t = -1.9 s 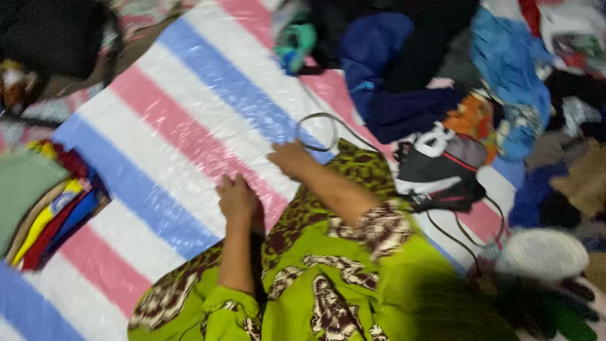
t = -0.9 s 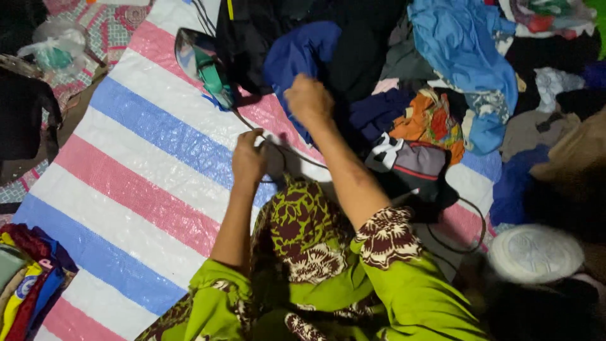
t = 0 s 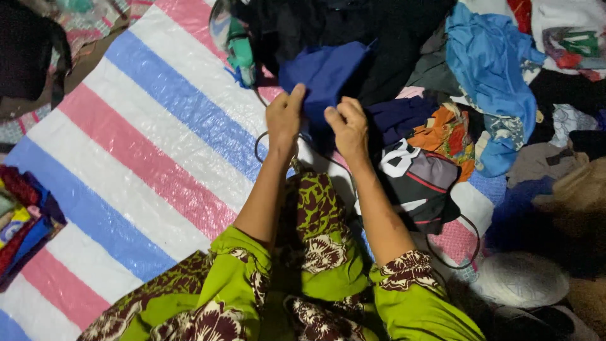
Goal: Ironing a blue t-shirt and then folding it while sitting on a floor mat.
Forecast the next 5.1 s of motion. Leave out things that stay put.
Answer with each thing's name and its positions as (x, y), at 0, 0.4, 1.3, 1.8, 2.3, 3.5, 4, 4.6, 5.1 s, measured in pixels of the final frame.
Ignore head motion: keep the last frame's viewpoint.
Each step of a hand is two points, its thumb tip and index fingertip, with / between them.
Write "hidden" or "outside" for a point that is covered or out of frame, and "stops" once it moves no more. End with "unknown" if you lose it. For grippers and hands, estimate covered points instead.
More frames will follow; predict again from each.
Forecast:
blue t-shirt: (324, 76) (336, 79) (162, 168) (212, 131) (24, 151) (192, 155) (185, 153) (185, 151) (165, 132)
left hand: (298, 87)/(294, 113) (324, 67)/(316, 95) (43, 210)/outside (92, 192)/(87, 187) outside (173, 223)/(168, 222) (217, 146)/(214, 139) (193, 85)/(193, 82) (188, 51)/(187, 32)
right hand: (327, 113)/(334, 113) (328, 113)/(341, 97) unknown

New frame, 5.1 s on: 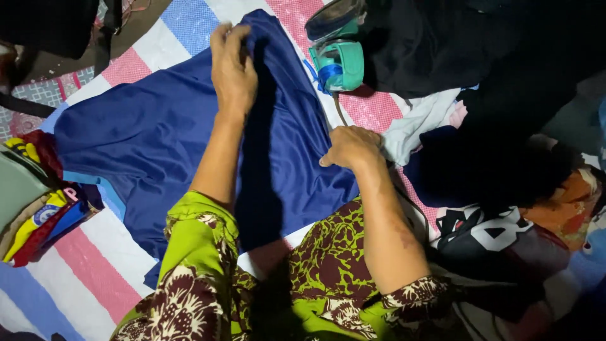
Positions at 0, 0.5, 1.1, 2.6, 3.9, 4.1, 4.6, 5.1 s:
blue t-shirt: (204, 147) (203, 162) stops
teal electric iron: (336, 51) (332, 59) (373, 87) (187, 201) (225, 183) (229, 184) (252, 172) (259, 180)
left hand: (249, 58)/(251, 32) (299, 99)/(298, 71) (287, 169)/(282, 147) (180, 239)/(159, 222) (189, 216)/(167, 202) (195, 211)/(173, 198) (204, 209)/(179, 197) (225, 210)/(204, 194)
right hand: (326, 162)/(339, 148) (320, 95)/(344, 72) (354, 131)/(374, 116) (155, 208)/(167, 191) (191, 187)/(206, 170) (197, 188)/(213, 171) (216, 173)/(231, 154) (227, 182)/(245, 169)

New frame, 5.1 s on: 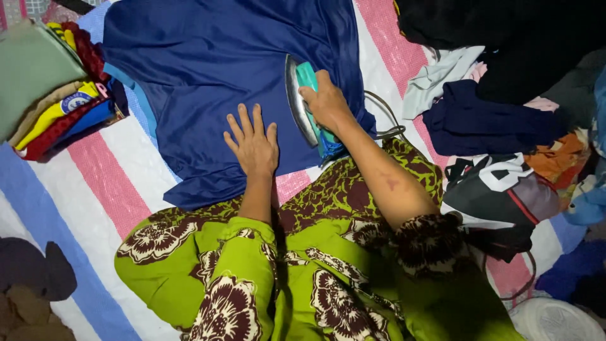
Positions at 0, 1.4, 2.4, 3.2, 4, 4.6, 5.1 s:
teal electric iron: (310, 104) (368, 76) (229, 59) (153, 61) (191, 37) (234, 15) outside
left hand: (273, 124)/(256, 104) (277, 117)/(255, 100) (153, 78)/(135, 60) (118, 75)/(102, 49) (159, 42)/(142, 13) (184, 28)/outside (213, 25)/outside
right hand: (301, 86)/(315, 81) (366, 51)/(382, 43) (216, 35)/(228, 20) (135, 45)/(153, 33) (175, 14)/(195, 6) outside outside

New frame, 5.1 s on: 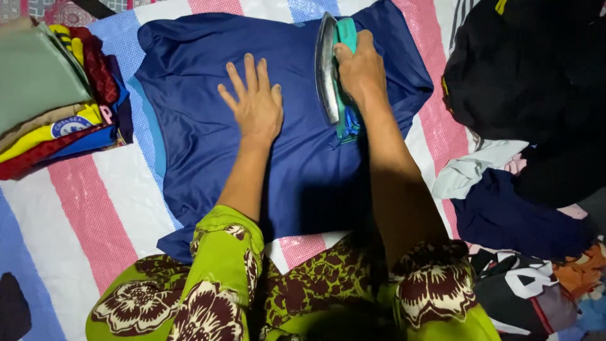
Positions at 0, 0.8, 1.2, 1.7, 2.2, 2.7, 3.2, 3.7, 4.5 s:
blue t-shirt: (279, 123) (279, 123) (279, 123) (279, 123) (300, 157) (315, 176) stops
teal electric iron: (339, 74) (407, 72) (432, 114) (536, 201) (603, 258) (323, 188) (237, 207) (246, 193) (268, 181)
left hand: (280, 87)/(266, 58) (326, 88)/(314, 58) (329, 118)/(321, 90) (380, 211)/(382, 190) (426, 233)/(438, 221) (241, 205)/(242, 193) (210, 213)/(209, 199) (228, 212)/(228, 192) (228, 217)/(228, 194)
right hand: (338, 45)/(356, 41) (418, 38)/(441, 20) (446, 84)/(461, 84) (556, 180)/(553, 176) outside (325, 163)/(330, 157) (230, 188)/(244, 182) (240, 175)/(256, 172) (260, 165)/(278, 159)

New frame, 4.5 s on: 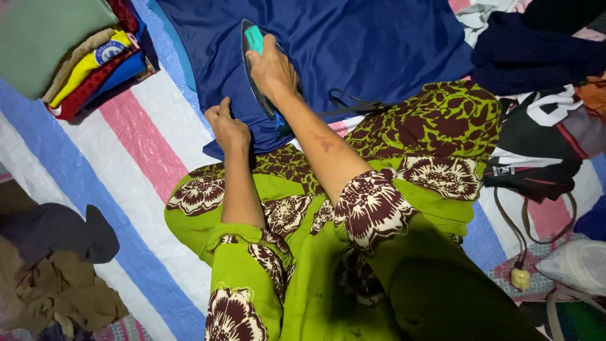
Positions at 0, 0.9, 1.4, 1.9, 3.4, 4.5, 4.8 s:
teal electric iron: (262, 71) (291, 61) (300, 54) (324, 43) (382, 43) (253, 13) (181, 13)
left hand: (233, 122)/(226, 99) (232, 128)/(226, 105) (276, 99)/(267, 75) (286, 95)/(269, 77) (336, 87)/(324, 62) (178, 30)/(154, 2) (155, 29)/outside
right hand: (249, 52)/(266, 43) (278, 40)/(296, 35) (282, 45)/(299, 40) (304, 37)/(321, 32) (379, 13)/(386, 12) outside outside

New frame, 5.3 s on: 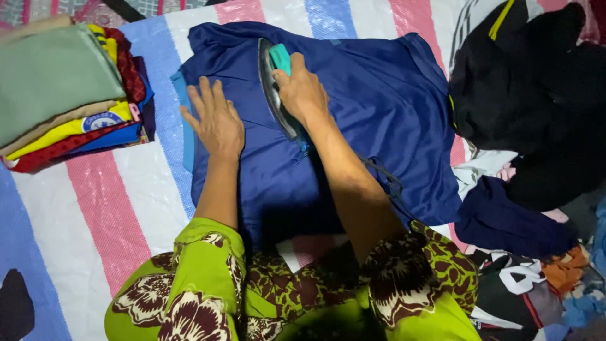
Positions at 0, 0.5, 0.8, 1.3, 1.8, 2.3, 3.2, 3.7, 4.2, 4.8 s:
blue t-shirt: (312, 133) (312, 133) (312, 133) (296, 125) (279, 141) (266, 155) (259, 151) (256, 156) (270, 169) (281, 173)
teal electric iron: (281, 90) (317, 74) (332, 76) (359, 84) (366, 106) (392, 127) (463, 159) (468, 166) (486, 175) (486, 175)
left hand: (230, 104)/(216, 79) (261, 82)/(246, 56) (293, 86)/(283, 62) (278, 90)/(275, 89) (229, 119)/(225, 118) (205, 138)/(202, 139) (345, 98)/(353, 79) (377, 114)/(378, 100) (435, 164)/(422, 156) (422, 175)/(397, 171)
right hand: (276, 70)/(293, 63) (314, 51)/(331, 43) (333, 52)/(349, 46) (360, 61)/(375, 59) (368, 82)/(383, 79) (397, 103)/(411, 96) (471, 143)/(471, 143) (476, 154)/(497, 142) (443, 168)/(442, 153) (444, 161)/(439, 161)

